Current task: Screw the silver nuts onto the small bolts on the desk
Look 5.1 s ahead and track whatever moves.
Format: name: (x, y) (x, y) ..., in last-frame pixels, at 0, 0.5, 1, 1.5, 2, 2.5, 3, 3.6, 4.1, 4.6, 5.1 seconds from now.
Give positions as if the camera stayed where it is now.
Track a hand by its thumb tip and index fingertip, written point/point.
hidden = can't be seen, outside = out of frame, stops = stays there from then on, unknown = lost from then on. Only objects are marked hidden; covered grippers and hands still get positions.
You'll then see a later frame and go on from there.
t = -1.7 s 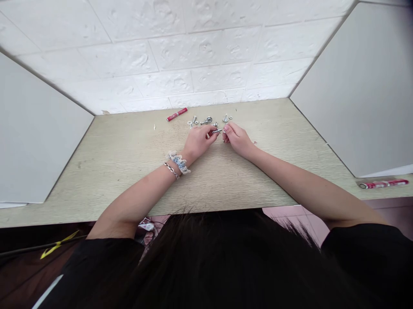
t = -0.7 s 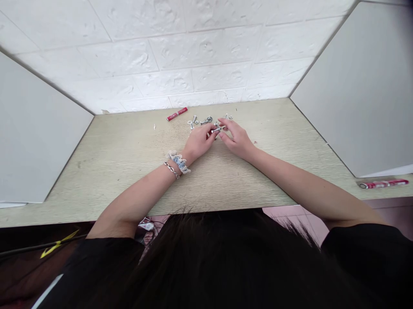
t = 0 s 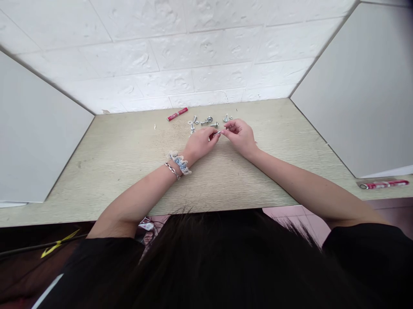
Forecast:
small silver bolt: (220, 133) (217, 137) (218, 138) (227, 127) hidden hidden hidden hidden hidden hidden hidden
left hand: (218, 134)/(217, 137) (215, 139)/(212, 142) (216, 139)/(212, 142) (227, 148)/(227, 143) (222, 145)/(218, 135) (219, 142)/(213, 134) (219, 142)/(213, 133) (218, 140)/(213, 136) (217, 137)/(218, 128) (215, 136)/(217, 130) (212, 131)/(215, 117)
right hand: (220, 131)/(223, 129) (218, 139)/(220, 139) (220, 139)/(218, 142) (234, 127)/(225, 126) (227, 128)/(223, 122) (232, 127)/(229, 124) (212, 124)/(211, 119) (215, 120)/(214, 121) (214, 126)/(210, 124) (210, 136)/(207, 121) (210, 125)/(213, 130)

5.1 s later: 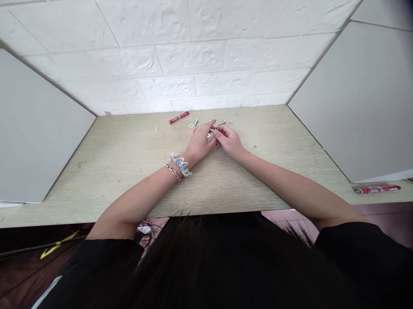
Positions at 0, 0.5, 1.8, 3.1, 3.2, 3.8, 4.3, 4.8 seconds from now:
left hand: (213, 134)/(216, 121) (217, 131)/(216, 137) (213, 127)/(215, 128) (217, 133)/(220, 127) stops
right hand: (212, 129)/(214, 133) (220, 126)/(219, 137) (218, 127)/(215, 127) (224, 122)/(221, 136) (224, 121)/(220, 137) (220, 123)/(218, 136) stops

